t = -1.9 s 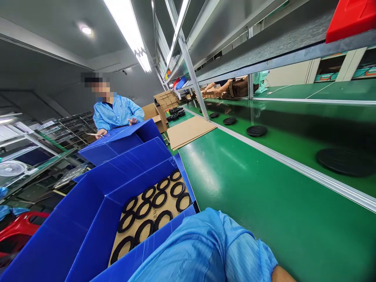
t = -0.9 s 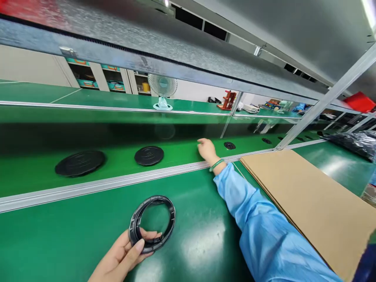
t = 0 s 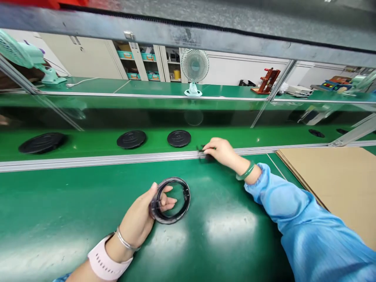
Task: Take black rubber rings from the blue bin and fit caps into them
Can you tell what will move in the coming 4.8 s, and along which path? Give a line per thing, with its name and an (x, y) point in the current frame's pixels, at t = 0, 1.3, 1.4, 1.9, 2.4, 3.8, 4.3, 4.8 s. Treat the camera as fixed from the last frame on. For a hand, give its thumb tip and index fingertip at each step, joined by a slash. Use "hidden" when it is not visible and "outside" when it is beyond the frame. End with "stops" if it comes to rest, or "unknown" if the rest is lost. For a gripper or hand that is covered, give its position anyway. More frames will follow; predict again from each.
black rubber ring: (171, 201) (173, 186) (175, 187) (176, 189) (176, 189) (178, 190) (178, 190) (213, 138)
round black cap: (205, 154) (187, 170) (181, 180) (176, 186) (176, 188) (178, 190) (179, 189) (212, 137)
left hand: (160, 182)/(168, 193) (177, 201)/(167, 192) (178, 202)/(170, 190) (179, 205)/(171, 187) (179, 205)/(170, 189) (177, 206)/(170, 185) (179, 205)/(171, 186) (171, 209)/(162, 188)
right hand: (205, 150)/(203, 150) (189, 168)/(188, 168) (182, 180)/(182, 180) (181, 188)/(179, 190) (179, 191)/(179, 191) (180, 179)/(185, 177) (176, 191)/(178, 177) (208, 145)/(211, 138)

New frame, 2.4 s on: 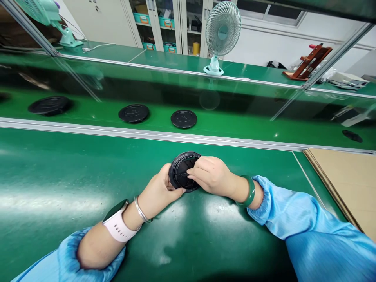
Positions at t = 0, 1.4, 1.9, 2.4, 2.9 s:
black rubber ring: (187, 172) (188, 173) (189, 173) (233, 123) hidden
round black cap: (188, 172) (188, 173) (189, 173) (233, 122) hidden
left hand: (188, 189)/(180, 171) (186, 189)/(180, 167) (189, 189)/(181, 168) (181, 192)/(172, 168) outside
right hand: (190, 175)/(190, 175) (191, 162)/(196, 161) (187, 174)/(190, 160) (226, 131)/(230, 123) (185, 185)/(176, 164)

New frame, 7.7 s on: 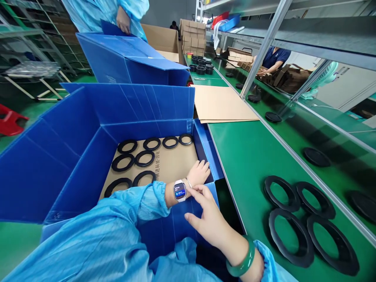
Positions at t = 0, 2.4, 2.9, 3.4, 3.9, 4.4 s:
bunch of black rubber rings: (305, 221) (305, 221) (305, 221) (305, 221) (317, 251) outside
bunch of black rubber rings: (133, 172) (229, 138) (271, 162) (297, 181) (300, 188) (323, 219)
left hand: (207, 176)/(209, 171) (225, 143)/(228, 136) (266, 169)/(280, 159) (280, 180)/(304, 176) (305, 200)/(307, 183) (340, 226)/(338, 205)

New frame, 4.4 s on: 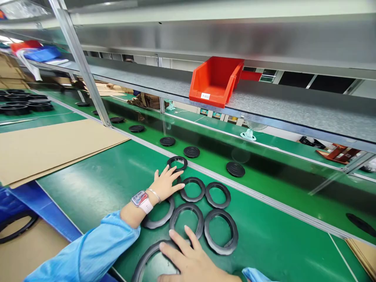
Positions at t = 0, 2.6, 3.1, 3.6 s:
bunch of black rubber rings: (199, 227) hidden (213, 221) (213, 221)

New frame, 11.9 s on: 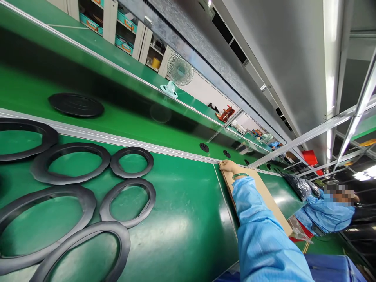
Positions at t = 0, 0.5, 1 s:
right hand: (220, 166)/(222, 163) (220, 166)/(221, 164) (206, 158)/(209, 150)

